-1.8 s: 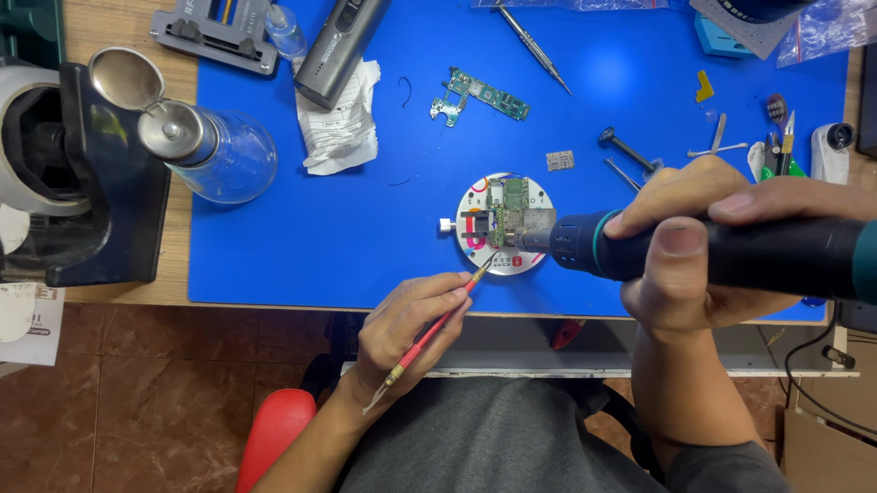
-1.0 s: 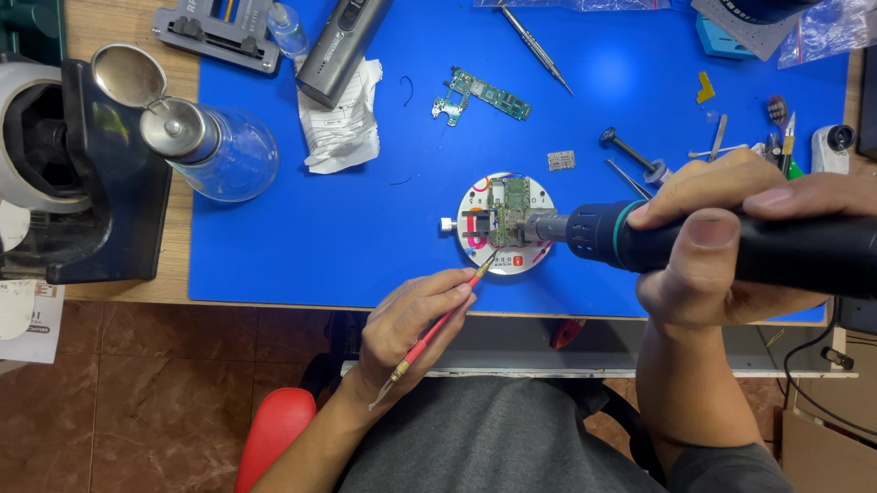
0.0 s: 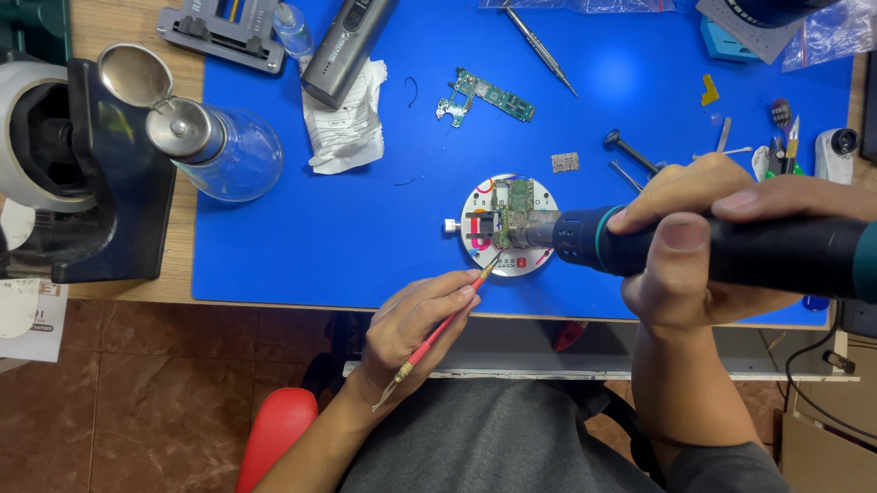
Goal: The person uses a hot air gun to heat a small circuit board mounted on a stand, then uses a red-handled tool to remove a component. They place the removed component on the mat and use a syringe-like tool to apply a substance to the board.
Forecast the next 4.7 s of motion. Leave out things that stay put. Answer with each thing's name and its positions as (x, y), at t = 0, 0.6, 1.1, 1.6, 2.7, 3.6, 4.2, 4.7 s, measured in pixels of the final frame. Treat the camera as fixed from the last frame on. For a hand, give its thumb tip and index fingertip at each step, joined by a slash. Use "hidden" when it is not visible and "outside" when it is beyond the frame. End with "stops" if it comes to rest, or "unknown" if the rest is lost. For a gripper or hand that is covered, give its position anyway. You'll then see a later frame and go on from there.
black and teal hot air gun: (715, 248) (707, 232) (705, 224) (711, 222) (725, 231) (736, 225) (734, 219) (743, 243)
right hand: (680, 208)/(731, 211) (664, 187)/(729, 195) (664, 179)/(729, 185) (676, 176)/(740, 179) (696, 185)/(757, 189) (706, 171)/(766, 184) (697, 165)/(763, 171) (709, 198)/(771, 202)

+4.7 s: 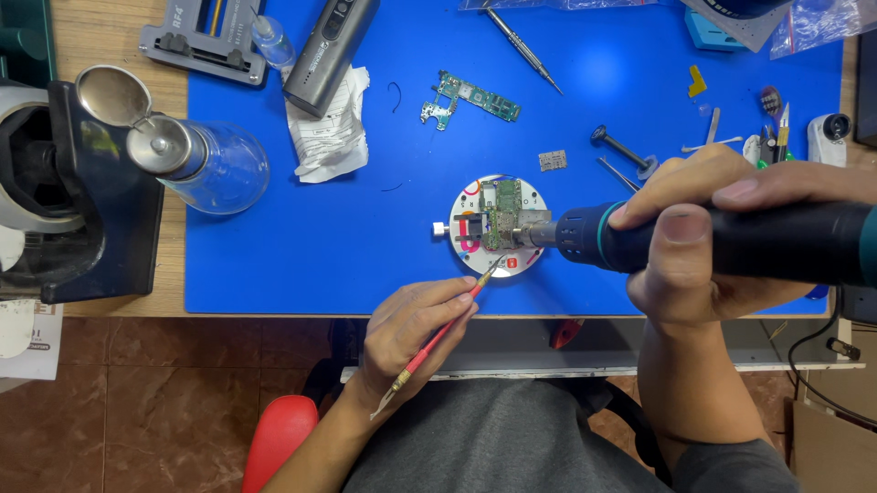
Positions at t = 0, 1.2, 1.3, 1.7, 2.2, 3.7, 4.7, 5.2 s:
black and teal hot air gun: (715, 240) (713, 239) (714, 229) (710, 216) (700, 213) (694, 231) (684, 218) (683, 214)
right hand: (680, 196)/(741, 197) (672, 196)/(731, 205) (672, 185)/(739, 189) (676, 162)/(742, 170) (667, 165)/(730, 170) (667, 191)/(726, 188) (644, 173)/(710, 178) (646, 168)/(712, 177)

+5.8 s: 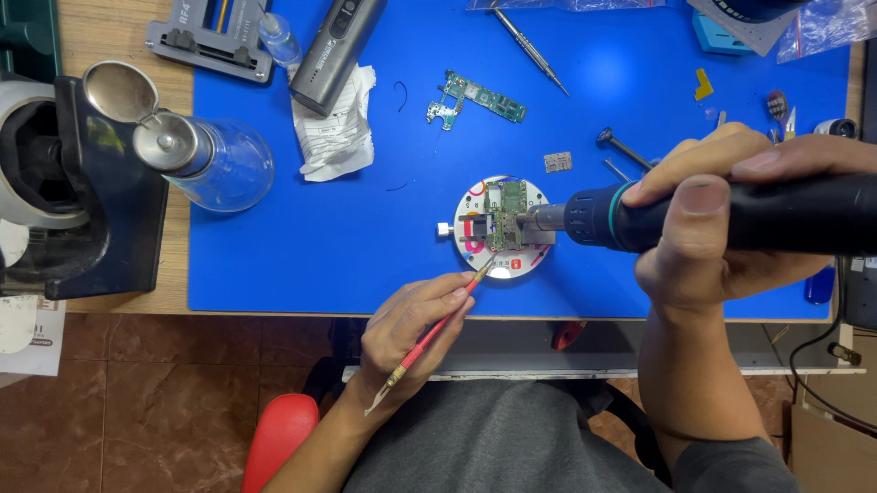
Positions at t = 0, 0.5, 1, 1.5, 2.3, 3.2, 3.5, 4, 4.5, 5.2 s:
black and teal hot air gun: (724, 218) (727, 225) (731, 229) (727, 243) (735, 245) (741, 256) (740, 257) (737, 256) (739, 238) (737, 228)
red-handled blade tool: (429, 336) (430, 336) (431, 337) (434, 337) (436, 339) (441, 340) stops
right hand: (697, 164)/(752, 165) (700, 177)/(753, 180) (706, 183)/(761, 183) (699, 201)/(752, 199) (711, 200)/(767, 199) (737, 221)/(778, 216) (812, 280)/(758, 211) (734, 223)/(770, 214) (730, 189)/(777, 193) (720, 179)/(770, 182)

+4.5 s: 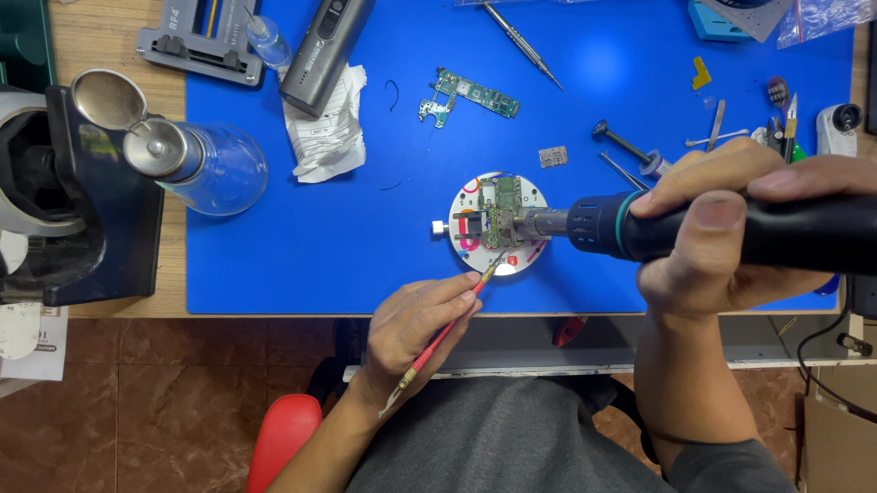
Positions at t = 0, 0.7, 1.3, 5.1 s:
red-handled blade tool: (441, 337) (441, 336) (441, 336) (346, 279)
left hand: (476, 306)/(473, 299) (477, 305)/(473, 298) (475, 305)/(472, 298) (386, 250)/(374, 239)
right hand: (716, 181)/(766, 184) (706, 171)/(758, 172) (701, 166)/(760, 165) unknown

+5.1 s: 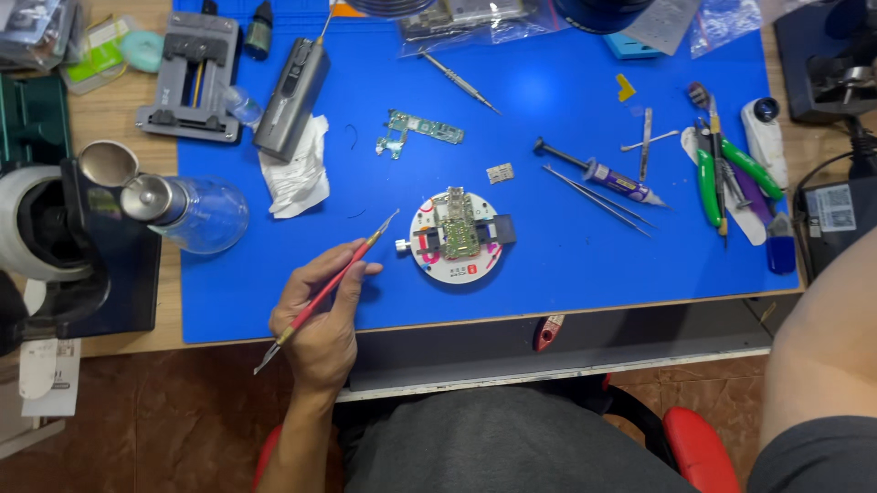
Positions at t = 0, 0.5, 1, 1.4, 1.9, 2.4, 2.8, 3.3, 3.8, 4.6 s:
red-handled blade tool: (326, 290) (341, 288) (352, 310) (517, 376) (637, 285) (602, 288) (599, 287) (586, 285) (558, 274) (568, 235)
left hand: (362, 263)/(350, 254) (380, 264)/(371, 252) (390, 286)/(376, 276) (520, 363)/(518, 341) (473, 292)/(407, 186) (477, 279)/(416, 177) (477, 281)/(412, 179) (475, 281)/(410, 179) (482, 284)/(413, 175) (435, 242)/(414, 181)

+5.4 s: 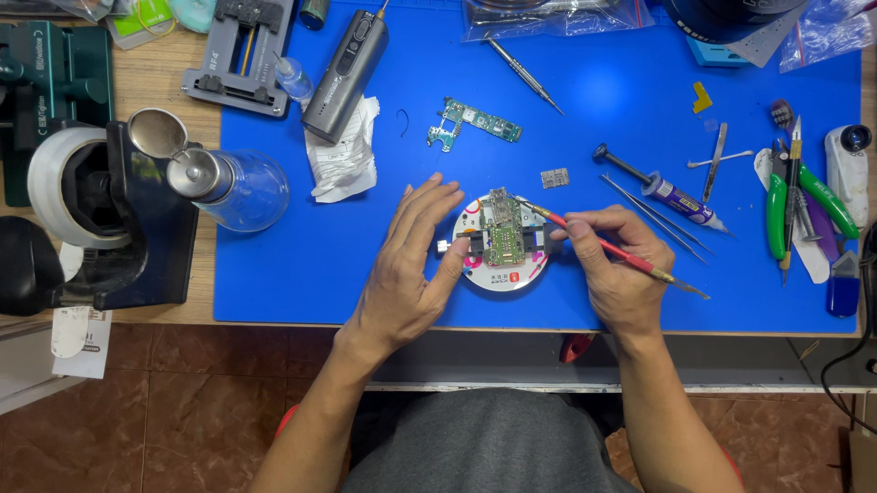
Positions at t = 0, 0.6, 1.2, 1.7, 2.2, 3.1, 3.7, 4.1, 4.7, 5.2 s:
red-handled blade tool: (615, 251) (613, 249) (618, 259) (618, 279) (603, 280) (597, 276) (606, 271) (624, 239) (640, 245) (645, 245)
small metal shield cover: (500, 204) (494, 207) (494, 205) (494, 205) (494, 205) (492, 203) (502, 175) stops
left hand: (464, 243)/(464, 193) (461, 241)/(463, 194) (461, 242)/(459, 190) (474, 254)/(479, 200) (447, 237)/(454, 185) (441, 235)/(450, 183) (442, 236)/(449, 184) (452, 242)/(452, 187) (507, 295)/(470, 201) (504, 296)/(467, 208)
right hand: (573, 221)/(569, 218) (568, 226)/(566, 217) (585, 242)/(583, 229) (580, 255)/(576, 252) (567, 257)/(563, 254) (564, 250)/(557, 244) (569, 243)/(567, 227) (588, 217)/(591, 203) (615, 219)/(610, 216) (632, 220)/(626, 222)

